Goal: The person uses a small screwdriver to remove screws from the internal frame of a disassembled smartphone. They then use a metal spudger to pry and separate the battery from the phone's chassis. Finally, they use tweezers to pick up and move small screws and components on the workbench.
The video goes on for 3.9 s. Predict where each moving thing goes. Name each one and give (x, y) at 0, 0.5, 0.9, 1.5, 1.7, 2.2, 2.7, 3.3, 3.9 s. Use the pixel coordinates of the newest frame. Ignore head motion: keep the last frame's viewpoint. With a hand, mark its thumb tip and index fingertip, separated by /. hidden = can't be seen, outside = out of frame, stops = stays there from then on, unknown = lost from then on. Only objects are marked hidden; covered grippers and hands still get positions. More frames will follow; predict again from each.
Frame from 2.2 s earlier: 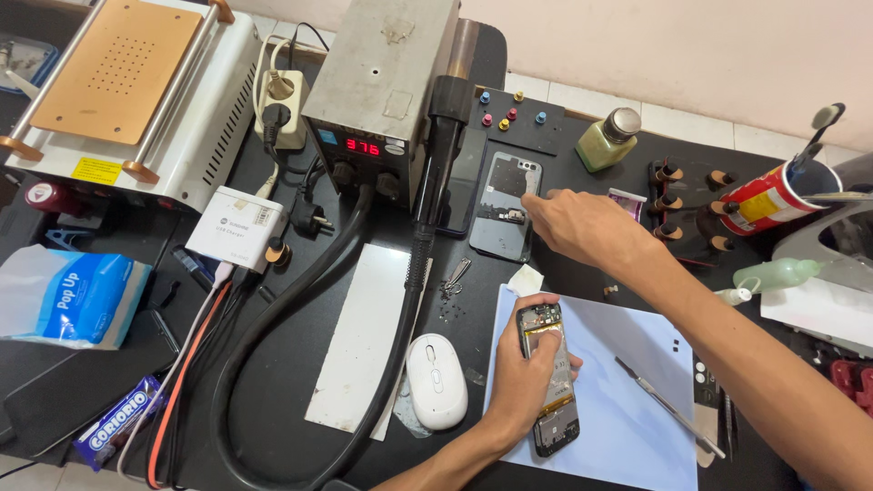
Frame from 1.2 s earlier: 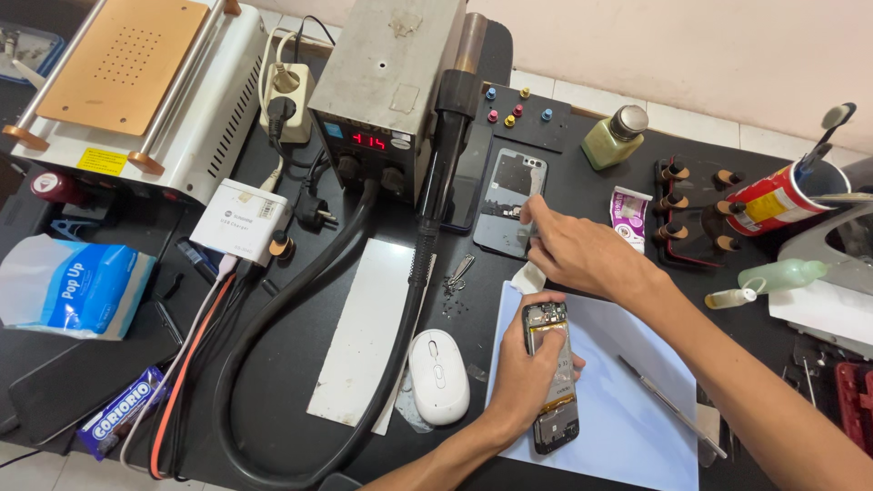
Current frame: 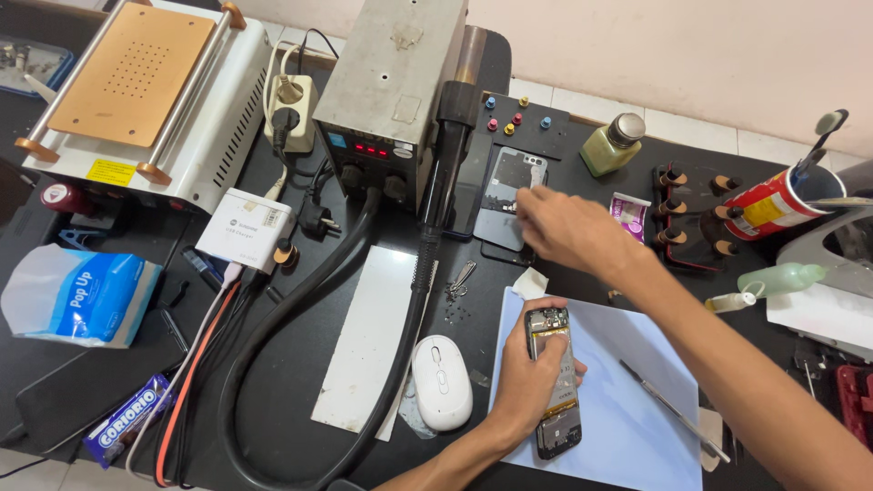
right hand: (525, 226)/(531, 213) (537, 202)/(546, 197) (534, 201)/(538, 193) (516, 213)/(528, 207) (516, 212)/(532, 206) (511, 212)/(530, 191) (530, 228)/(529, 209) (540, 238)/(526, 206) (531, 224)/(545, 207)

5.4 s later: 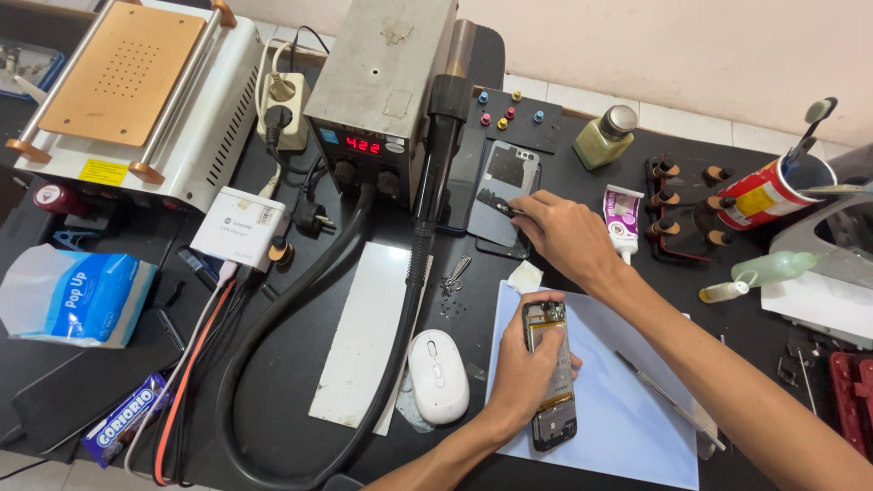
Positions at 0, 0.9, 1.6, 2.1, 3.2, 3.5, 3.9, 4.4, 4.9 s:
opened smartphone with exposed battery: (550, 375) (549, 375) (552, 376) (568, 391) (620, 432) (619, 422) (629, 425) (668, 384) (643, 399)
small black phone speaker module: (496, 203) (499, 229) stops
small black screwdriver: hidden hidden hidden (709, 283) (803, 426) (792, 425) (813, 425) stops
left hand: (560, 330)/(565, 303) (558, 332)/(563, 303) (561, 331)/(565, 303) (581, 356)/(594, 311) (617, 352)/(665, 370) (606, 335)/(661, 357) (611, 341)/(671, 356) (695, 342)/(701, 310) (630, 333)/(659, 327)
right hand: (515, 224)/(513, 207) (512, 191)/(525, 158) (511, 208)/(490, 170) (689, 302)/(686, 246) (771, 421)/(793, 395) (759, 415)/(782, 391) (731, 446)/(743, 433) (657, 417)/(681, 402) (640, 415)/(647, 420)

